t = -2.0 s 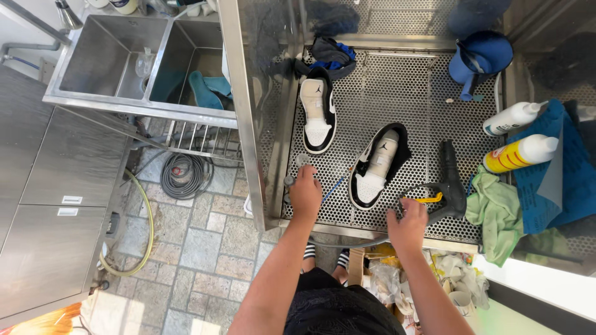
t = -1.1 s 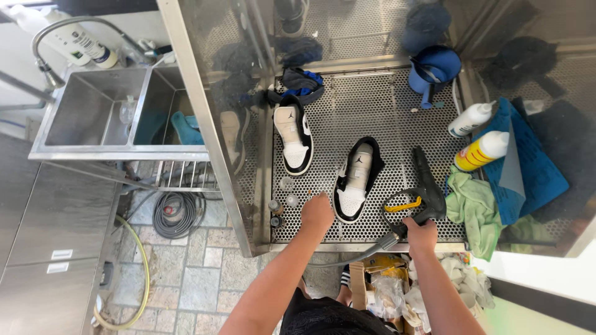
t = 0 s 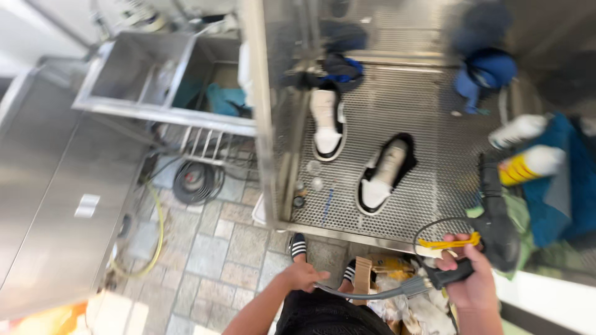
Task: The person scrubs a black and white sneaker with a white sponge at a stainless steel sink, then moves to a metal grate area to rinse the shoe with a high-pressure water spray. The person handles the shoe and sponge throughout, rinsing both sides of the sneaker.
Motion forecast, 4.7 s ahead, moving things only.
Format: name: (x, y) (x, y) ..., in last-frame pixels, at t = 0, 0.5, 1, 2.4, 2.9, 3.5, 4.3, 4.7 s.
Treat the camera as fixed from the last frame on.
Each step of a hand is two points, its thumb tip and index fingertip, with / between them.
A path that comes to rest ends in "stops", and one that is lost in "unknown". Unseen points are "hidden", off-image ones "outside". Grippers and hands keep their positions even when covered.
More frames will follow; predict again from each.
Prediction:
black and white sneaker: (386, 174) (386, 174) (386, 174) (402, 173) (378, 156) (398, 144) (399, 140) (394, 151)
black spray gun with yellow trigger: (496, 233) (445, 184) (448, 245) (493, 279) (477, 283) (468, 310) (481, 302) (478, 266)
gray pressure hose: (359, 295) (287, 298) (277, 304) hidden hidden hidden hidden hidden
left hand: (326, 271)/(315, 285) (218, 280)/(209, 291) (199, 290)/(179, 298) (408, 179)/(402, 181) (369, 155)/(372, 160) (392, 143)/(393, 140) (389, 140)/(390, 137) (389, 143)/(389, 137)
right hand: (470, 246)/(462, 238) (427, 209)/(418, 207) (451, 255)/(438, 254) (472, 293)/(476, 292) (455, 302)/(458, 297) outside/(452, 326) (455, 333)/(457, 321) (459, 284)/(459, 292)

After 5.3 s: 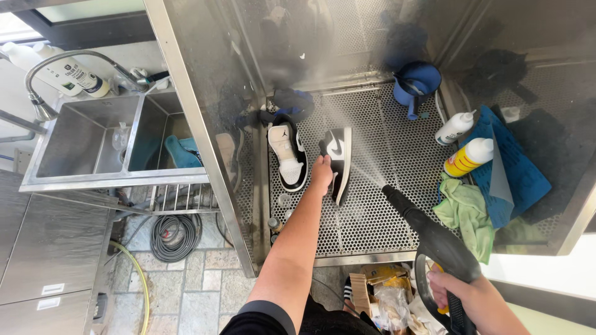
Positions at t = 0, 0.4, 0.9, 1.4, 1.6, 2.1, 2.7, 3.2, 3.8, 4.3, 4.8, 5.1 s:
black and white sneaker: (337, 164) (331, 155) (336, 162) (336, 164) (335, 163) (339, 157) (368, 170) (360, 171) (347, 165) (339, 164) (337, 158) (340, 158)
black spray gun with yellow trigger: (444, 248) (428, 250) (420, 262) (426, 250) (426, 253) (428, 258) (438, 277) (437, 279) (471, 270) (474, 296) (480, 302) (451, 297)
left hand: (327, 156)/(326, 156) (346, 177)/(315, 160) (328, 168)/(329, 160) (326, 170)/(327, 161) (326, 169)/(326, 160) (341, 175)/(336, 163) (368, 186)/(371, 173) (370, 177)/(332, 172) (362, 177)/(352, 182) (352, 162)/(352, 165) (353, 153)/(357, 154) (358, 185)/(349, 176)
right hand: (430, 276)/(432, 276) (420, 273)/(418, 272) (411, 285)/(413, 287) (414, 273)/(419, 278) (416, 276)/(419, 279) (420, 280)/(417, 277) (427, 297)/(425, 293) (423, 298)/(425, 297) (464, 294)/(461, 299) (475, 320)/(473, 325) (478, 330)/(475, 330) (442, 324)/(441, 314)

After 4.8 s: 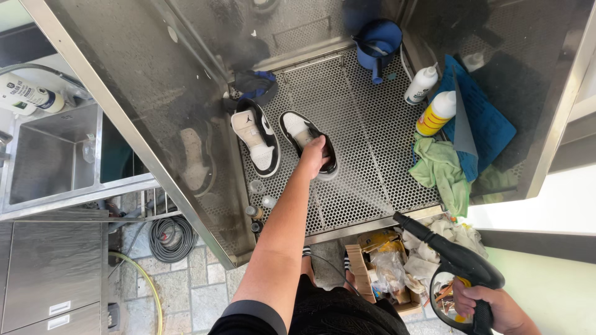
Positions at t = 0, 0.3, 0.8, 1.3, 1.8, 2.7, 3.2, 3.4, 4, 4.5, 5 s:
black and white sneaker: (308, 143) (310, 143) (313, 137) (311, 137) (311, 137) (312, 137) (311, 137) (324, 142) (331, 147) (322, 147) (319, 136)
black spray gun with yellow trigger: (465, 262) (437, 262) (401, 247) (400, 238) (397, 237) (395, 238) (398, 242) (404, 241) (411, 241) (413, 246) (408, 249)
left hand: (323, 135)/(328, 135) (333, 167)/(323, 159) (347, 147)/(339, 146) (343, 150)/(336, 156) (341, 149)/(336, 153) (342, 150)/(337, 152) (341, 150)/(337, 152) (341, 168)/(335, 167) (303, 163)/(302, 160) (314, 145)/(317, 139) (338, 139)/(338, 136)
right hand: (465, 291)/(463, 291) (431, 290)/(430, 281) (393, 265)/(397, 267) (393, 261)/(396, 261) (390, 258)/(393, 259) (387, 258)/(390, 258) (389, 264)/(390, 261) (397, 263)/(397, 258) (403, 262)/(402, 256) (406, 266)/(406, 259) (397, 272)/(398, 266)

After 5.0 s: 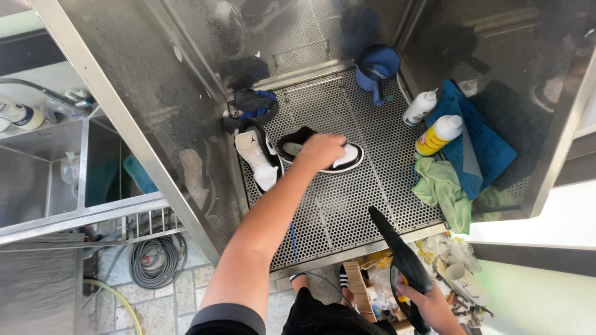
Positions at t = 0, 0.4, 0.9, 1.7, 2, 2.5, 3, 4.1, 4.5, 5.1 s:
black and white sneaker: (320, 153) (331, 175) (327, 186) (326, 178) (325, 179) (327, 177) (327, 179) (327, 181) (326, 182) (332, 178)
black spray gun with yellow trigger: (410, 264) (417, 258) (419, 252) (417, 259) (418, 261) (417, 261) (418, 257) (424, 257) (429, 256) (442, 254)
left hand: (340, 155)/(339, 152) (351, 202)/(355, 175) (334, 191)/(335, 174) (318, 164)/(324, 165) (318, 163)/(323, 164) (318, 162)/(323, 163) (319, 163)/(324, 164) (316, 176)/(323, 168) (317, 177)/(323, 170) (359, 214)/(349, 183)
right hand: (400, 288)/(400, 282) (405, 277)/(406, 271) (412, 278)/(411, 273) (417, 286)/(415, 282) (415, 288)/(417, 286) (413, 286)/(414, 286) (414, 284)/(416, 281) (419, 283)/(419, 278) (424, 283)/(421, 276) (433, 281)/(431, 273)

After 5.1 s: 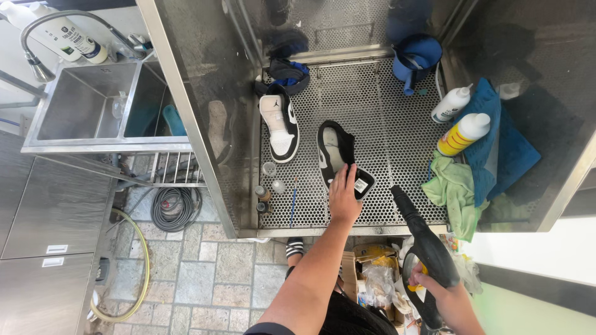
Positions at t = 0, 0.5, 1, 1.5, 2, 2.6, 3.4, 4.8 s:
black spray gun with yellow trigger: (433, 254) (422, 256) (406, 242) (406, 242) (405, 239) (406, 239) (420, 252) (407, 242)
left hand: (360, 202)/(356, 167) (331, 147)/(329, 146) (325, 145)/(332, 147) (323, 145)/(330, 146) (324, 155)/(329, 150) (323, 160)/(328, 147) (363, 152)/(348, 156) (340, 130)/(344, 142)
right hand: (417, 278)/(418, 271) (409, 278)/(410, 271) (395, 266)/(394, 261) (393, 263)/(395, 260) (392, 260)/(394, 257) (391, 260)/(393, 257) (407, 272)/(407, 268) (397, 264)/(399, 267)

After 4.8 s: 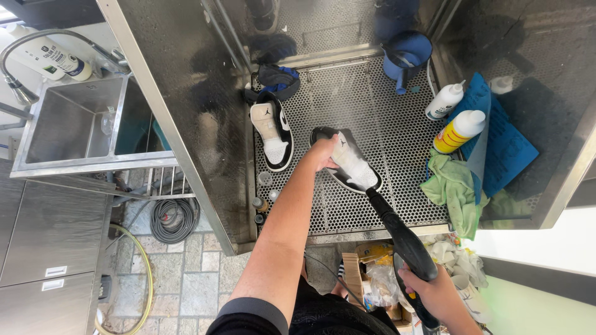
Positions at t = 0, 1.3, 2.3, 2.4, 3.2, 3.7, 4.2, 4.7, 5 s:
black spray gun with yellow trigger: (411, 249) (408, 253) (420, 247) (420, 244) (421, 242) (423, 243) (423, 242) (431, 258) (430, 258)
left hand: (336, 135)/(341, 146) (335, 136)/(338, 147) (342, 147)/(343, 142) (334, 143)/(346, 141) (320, 142)/(344, 136) (322, 142)/(343, 143) (334, 144)/(344, 142) (356, 166)/(358, 136) (360, 152)/(357, 140)
right hand: (401, 272)/(405, 276) (398, 273)/(401, 274) (411, 269)/(409, 265) (410, 268)/(408, 264) (407, 264)/(408, 260) (407, 265)/(409, 261) (411, 266)/(410, 261) (418, 278)/(418, 274) (416, 277)/(417, 272)

